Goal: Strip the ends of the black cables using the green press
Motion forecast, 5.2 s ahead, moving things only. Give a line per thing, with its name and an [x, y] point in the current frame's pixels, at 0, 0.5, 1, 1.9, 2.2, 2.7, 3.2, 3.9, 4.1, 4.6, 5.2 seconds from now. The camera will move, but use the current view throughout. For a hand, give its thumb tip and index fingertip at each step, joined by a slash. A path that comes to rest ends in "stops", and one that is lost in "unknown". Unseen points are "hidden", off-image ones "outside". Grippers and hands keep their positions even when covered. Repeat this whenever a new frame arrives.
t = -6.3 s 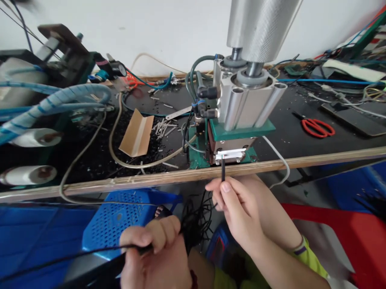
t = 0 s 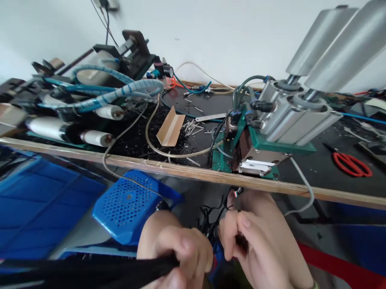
bundle of black cables: [145, 270] outside [163, 263] hidden hidden [173, 210] [178, 210] [177, 212] [177, 212] [164, 216] [148, 226]
single black cable: [240, 239] [201, 271] [213, 253] [266, 197] [265, 196] [264, 194] [262, 194] [262, 194] [262, 194] [258, 196] [241, 204]
left hand: [169, 284]/[188, 251] [181, 262]/[192, 237] [152, 265]/[166, 239] unknown
right hand: [237, 211]/[225, 261] outside [215, 247]/[210, 263] [261, 167]/[264, 195] [266, 162]/[264, 195] [256, 166]/[262, 194] [256, 165]/[261, 193] [255, 169]/[261, 193] [255, 169]/[261, 194] [253, 169]/[255, 193] [236, 199]/[236, 220]

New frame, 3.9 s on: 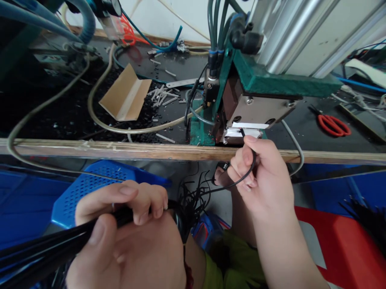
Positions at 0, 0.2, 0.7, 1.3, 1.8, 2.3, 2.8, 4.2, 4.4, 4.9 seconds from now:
bundle of black cables: [118, 218] [118, 219] [74, 239] hidden hidden hidden hidden [69, 258] [78, 248] [93, 234]
single black cable: [252, 167] [252, 167] [246, 170] [224, 186] hidden hidden hidden hidden hidden hidden
single black cable: hidden hidden hidden hidden [72, 218] [103, 226] [103, 224] [257, 171] [256, 170] [254, 167]
left hand: [104, 200]/[125, 206] [109, 194]/[128, 204] [88, 206]/[120, 227] [59, 234]/[112, 234] [68, 248]/[80, 282] [70, 270]/outside [81, 280]/outside [89, 209]/[135, 240] [95, 210]/[137, 237] [114, 195]/[149, 226]
right hand: [241, 135]/[250, 166] [241, 134]/[250, 167] [238, 136]/[242, 168] [216, 180]/[219, 206] [196, 178]/[198, 192] [193, 202]/[170, 176] unknown

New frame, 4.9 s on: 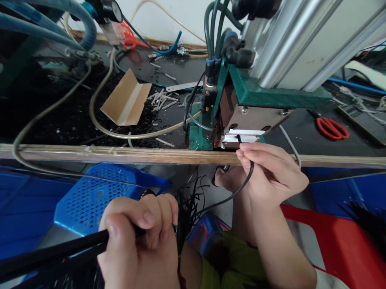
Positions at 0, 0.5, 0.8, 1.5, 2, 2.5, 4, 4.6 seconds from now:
bundle of black cables: [96, 242] [86, 247] [61, 264] outside hidden hidden outside outside
single black cable: [250, 173] [245, 179] [241, 183] [217, 219] [195, 252] hidden hidden hidden
single black cable: hidden hidden hidden hidden hidden hidden [192, 219] [241, 175]
left hand: [116, 206]/[149, 232] [115, 206]/[146, 234] [109, 211]/[142, 240] [129, 241]/[166, 250] [105, 265]/[138, 231] [105, 259]/[104, 238] [36, 250]/[62, 287] [57, 236]/[98, 265]
right hand: [242, 154]/[246, 154] [239, 156]/[241, 158] [235, 162]/[238, 162] unknown

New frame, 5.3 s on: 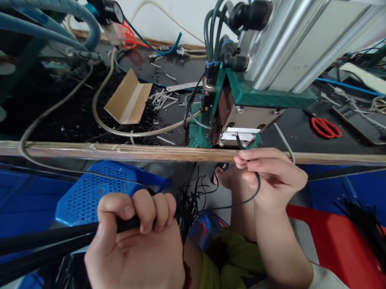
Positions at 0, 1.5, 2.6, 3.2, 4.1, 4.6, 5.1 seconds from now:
bundle of black cables: [93, 233] [99, 222] [103, 219] [107, 217] [88, 245] outside outside
single black cable: [258, 177] [263, 168] [251, 163] [245, 165] [241, 167] [189, 217] [156, 261]
left hand: [110, 196]/[131, 222] [124, 195]/[138, 213] [133, 193]/[145, 211] [136, 190]/[149, 209] [124, 203]/[138, 226] [121, 223]/[144, 243] [140, 231]/[159, 223]
right hand: [237, 173]/[246, 165] [246, 161]/[261, 159] [239, 149]/[252, 150] [235, 150]/[244, 152] [232, 154]/[238, 157] [210, 228]/[182, 261] [189, 257]/outside

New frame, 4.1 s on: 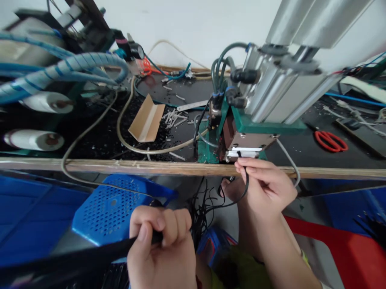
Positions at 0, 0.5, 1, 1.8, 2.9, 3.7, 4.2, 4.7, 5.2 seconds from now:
bundle of black cables: [124, 249] outside [105, 288] [108, 272] [154, 232] [149, 234] [150, 232] stops
single black cable: [247, 183] [203, 228] [177, 266] [175, 251] [250, 184] stops
left hand: [148, 215]/[160, 235] [150, 231]/[166, 250] [165, 239]/[177, 233] [160, 226]/[175, 232] [164, 204]/[181, 219] [156, 206]/[173, 222] [159, 205]/[174, 222] [162, 202]/[180, 220] [163, 201]/[180, 219]
right hand: [238, 170]/[243, 174] [220, 240]/[199, 265] [203, 265]/outside [202, 267]/[178, 273] [241, 167]/[242, 172] [243, 170]/[248, 169] [244, 167]/[246, 166] [242, 167]/[246, 166] [243, 165]/[242, 164]

